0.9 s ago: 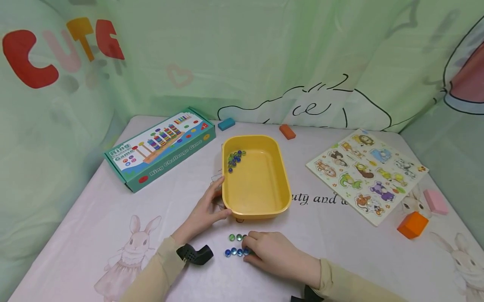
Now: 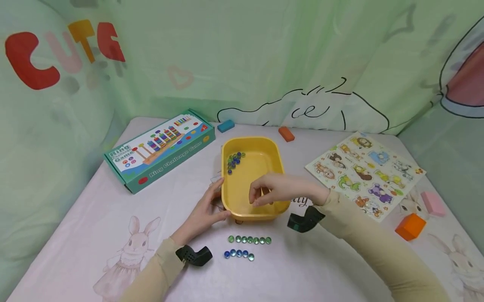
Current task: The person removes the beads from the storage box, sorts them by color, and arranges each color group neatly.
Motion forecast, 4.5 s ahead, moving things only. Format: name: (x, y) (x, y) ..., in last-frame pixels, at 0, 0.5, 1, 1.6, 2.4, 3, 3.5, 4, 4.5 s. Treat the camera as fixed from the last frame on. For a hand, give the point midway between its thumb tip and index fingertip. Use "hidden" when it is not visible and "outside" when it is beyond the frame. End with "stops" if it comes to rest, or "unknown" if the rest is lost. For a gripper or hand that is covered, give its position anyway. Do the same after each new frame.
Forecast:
blue glass bead: hidden hidden hidden hidden (246, 186) (260, 216) (262, 249) (258, 252) (256, 251)
right hand: (264, 204) (249, 176) (242, 171) (242, 178) (258, 187) (273, 218) (274, 251) (268, 254) (262, 254)

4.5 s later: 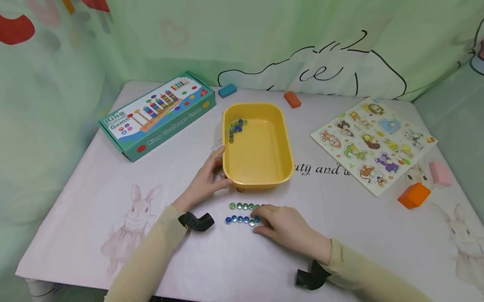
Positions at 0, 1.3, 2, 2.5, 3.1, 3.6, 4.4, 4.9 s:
green glass bead: (252, 222) (276, 208) hidden hidden (276, 213) stops
green glass bead: (231, 139) (231, 139) (231, 139) (231, 139) (231, 139) (231, 143) (242, 159) (250, 171)
right hand: (263, 223) (284, 208) (265, 224) (263, 221) (253, 162) (244, 144) (249, 155) (262, 172)

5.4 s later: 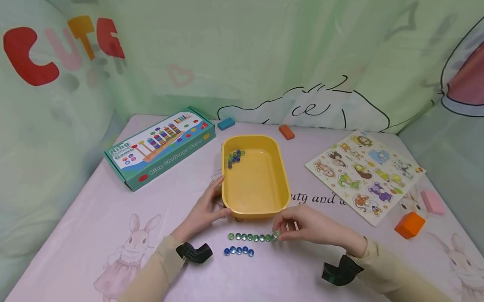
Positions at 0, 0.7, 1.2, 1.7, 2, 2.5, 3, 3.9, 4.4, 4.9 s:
blue glass bead: hidden hidden hidden hidden hidden hidden hidden (264, 199) (265, 243) (260, 250)
right hand: (286, 234) (291, 238) (292, 240) (264, 198) (250, 174) (242, 168) (244, 175) (275, 202) (275, 244) (269, 251)

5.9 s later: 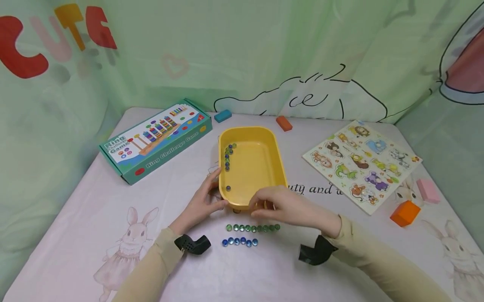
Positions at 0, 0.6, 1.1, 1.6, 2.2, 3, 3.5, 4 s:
blue glass bead: (228, 188) (228, 188) (228, 188) (223, 192) (226, 192) (248, 196) (267, 224) (266, 238)
right hand: (262, 213) (245, 178) (239, 192) (240, 194) (241, 192) (263, 199) (280, 226) (277, 239)

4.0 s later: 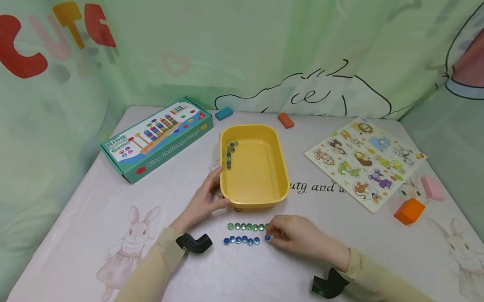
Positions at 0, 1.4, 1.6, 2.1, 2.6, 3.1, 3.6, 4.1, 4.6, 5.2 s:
light blue glass bead: (228, 166) (228, 166) (228, 166) (228, 166) (229, 167) (236, 172) (245, 176) (261, 200) (268, 230) (269, 238)
right hand: (279, 238) (263, 220) (257, 198) (242, 164) (239, 166) (242, 172) (256, 176) (272, 203) (279, 232) (280, 239)

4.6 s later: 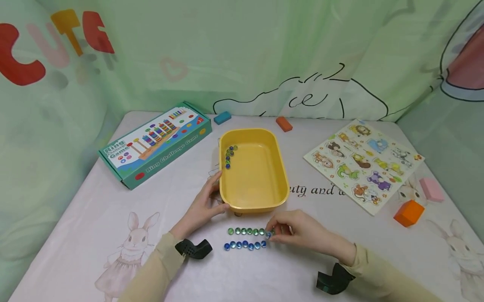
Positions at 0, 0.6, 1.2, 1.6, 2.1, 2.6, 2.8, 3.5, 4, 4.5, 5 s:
light blue glass bead: (268, 234) (269, 242) stops
dark blue glass bead: (228, 166) (228, 166) (228, 166) (228, 166) (228, 166) (228, 166) (228, 166) (236, 176) (242, 183) (251, 188) (266, 215)
right hand: (279, 236) (280, 243) (280, 242) (279, 236) (257, 192) (243, 167) (240, 168) (241, 177) (253, 184) (263, 191) (277, 218)

